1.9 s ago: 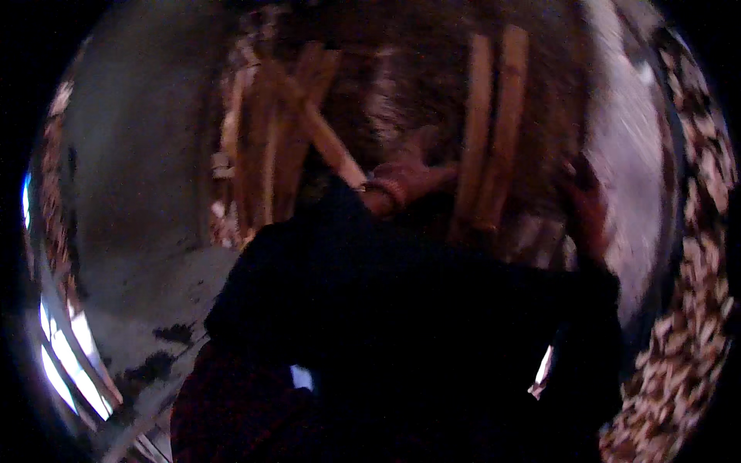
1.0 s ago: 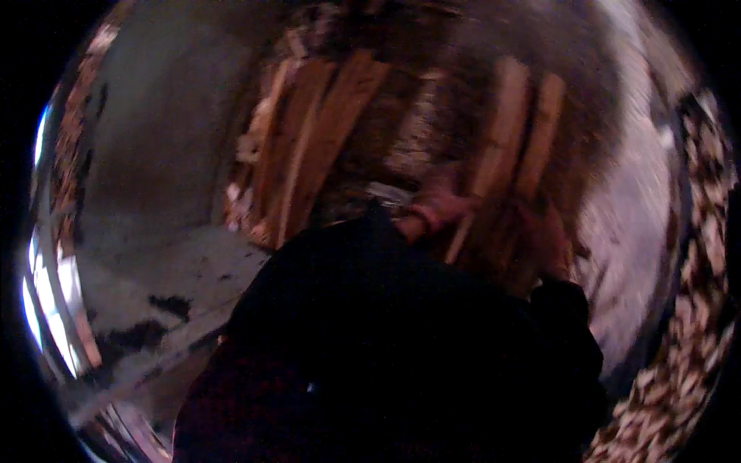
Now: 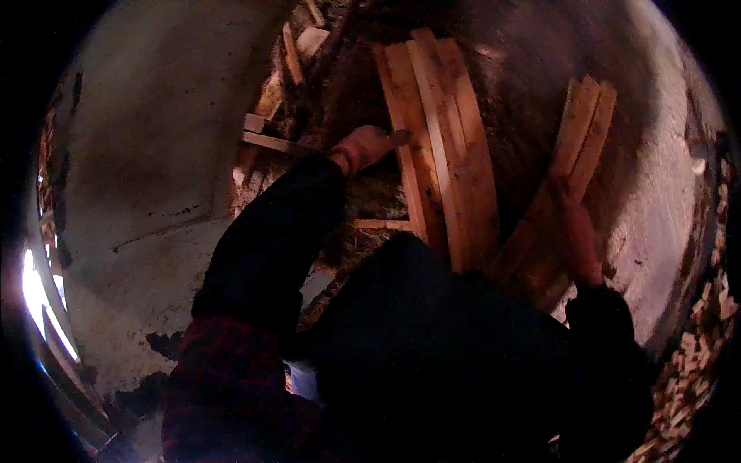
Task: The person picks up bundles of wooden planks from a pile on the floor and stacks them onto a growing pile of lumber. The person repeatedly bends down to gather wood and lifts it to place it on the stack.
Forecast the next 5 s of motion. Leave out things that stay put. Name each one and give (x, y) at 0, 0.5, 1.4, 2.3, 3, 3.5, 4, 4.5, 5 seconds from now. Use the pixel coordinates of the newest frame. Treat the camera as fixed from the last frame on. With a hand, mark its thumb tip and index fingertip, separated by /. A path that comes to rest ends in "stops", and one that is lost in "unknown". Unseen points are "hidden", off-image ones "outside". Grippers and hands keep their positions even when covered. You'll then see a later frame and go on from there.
bundle of wooden planks: (442, 150) (494, 156) (596, 191) hidden hidden hidden hidden hidden hidden
left hand: (407, 129)/(397, 135) (444, 126)/(459, 140) (531, 156)/(533, 172) (595, 365)/(599, 369) unknown
right hand: (536, 210)/(551, 184) (490, 189)/(490, 179) (565, 211)/(544, 204) (643, 381)/(606, 360) unknown

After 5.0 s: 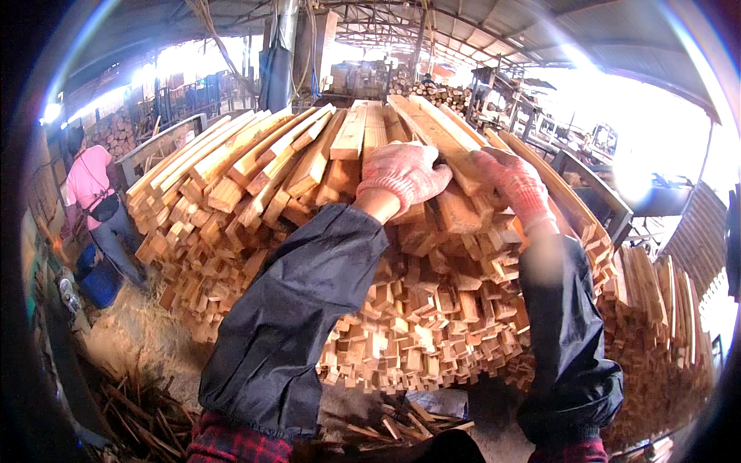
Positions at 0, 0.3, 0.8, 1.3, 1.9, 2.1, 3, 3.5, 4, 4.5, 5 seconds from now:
bundle of wooden planks: (446, 156) (411, 150) (402, 151) hidden hidden hidden hidden hidden hidden hidden hidden
left hand: (447, 170)/(429, 167) (437, 170)/(420, 172) (441, 170)/(425, 169) (434, 284)/(445, 274) (571, 404)/(571, 405) (565, 410)/(560, 415) (626, 447)/(620, 451) outside outside outside outside
right hand: (480, 165)/(489, 157) (471, 220)/(499, 181) (471, 230)/(499, 195) outside outside outside outside outside outside outside unknown

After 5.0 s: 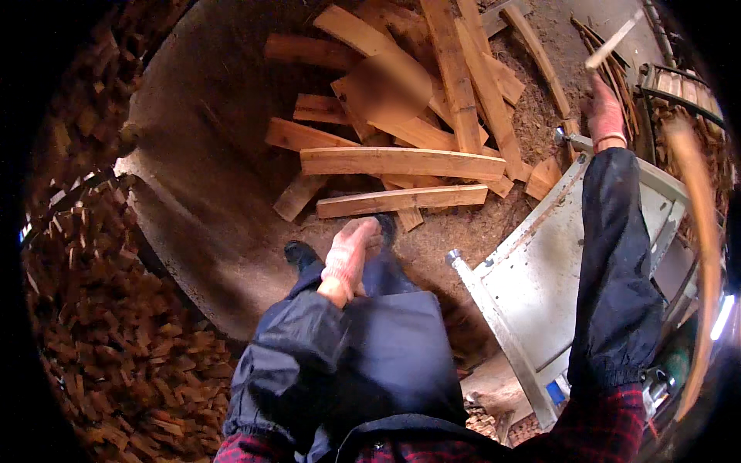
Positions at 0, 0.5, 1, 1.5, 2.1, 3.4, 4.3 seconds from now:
thin wooden stick: (614, 39) (514, 9) stops
bundle of wooden planks: (394, 150) (394, 150) (371, 139) (366, 150) (373, 146) (349, 155) (354, 150)
left hand: (368, 225)/(376, 228) (355, 206)/(375, 203) (357, 171)/(387, 184) (386, 199)/(376, 175) (374, 183)/(368, 167) (364, 192)/(354, 172) (368, 188)/(359, 167)
right hand: (577, 83)/(572, 74) (448, 115)/(473, 105) (433, 145)/(453, 125) (440, 162)/(478, 144) (474, 177)/(496, 169) (390, 166)/(419, 151) (429, 118)/(439, 110)

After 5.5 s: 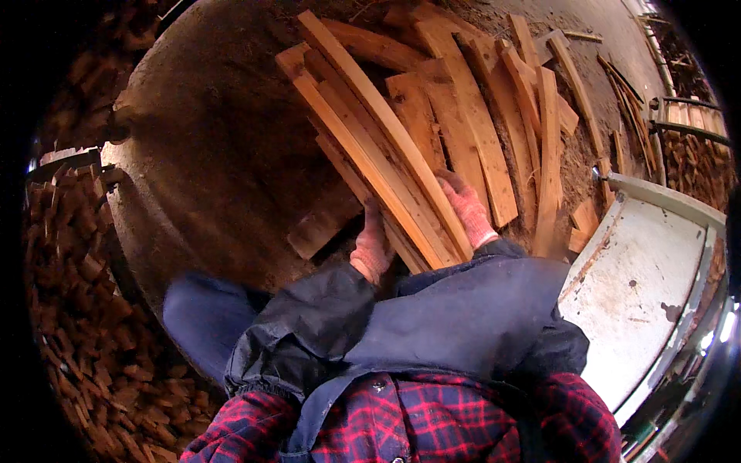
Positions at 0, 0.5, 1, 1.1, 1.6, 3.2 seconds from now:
bundle of wooden planks: (382, 162) (409, 158) (397, 148) (405, 149) (409, 151) (395, 147)
left hand: (396, 210)/(387, 190) (396, 201)/(406, 180) (375, 200)/(390, 180) (404, 215)/(405, 192) (378, 190)/(401, 185) (387, 213)/(394, 197)
right hand: (439, 181)/(438, 174) (464, 183)/(469, 175) (463, 183)/(484, 184) (471, 178)/(469, 182) (482, 166)/(462, 167) (479, 162)/(456, 165)

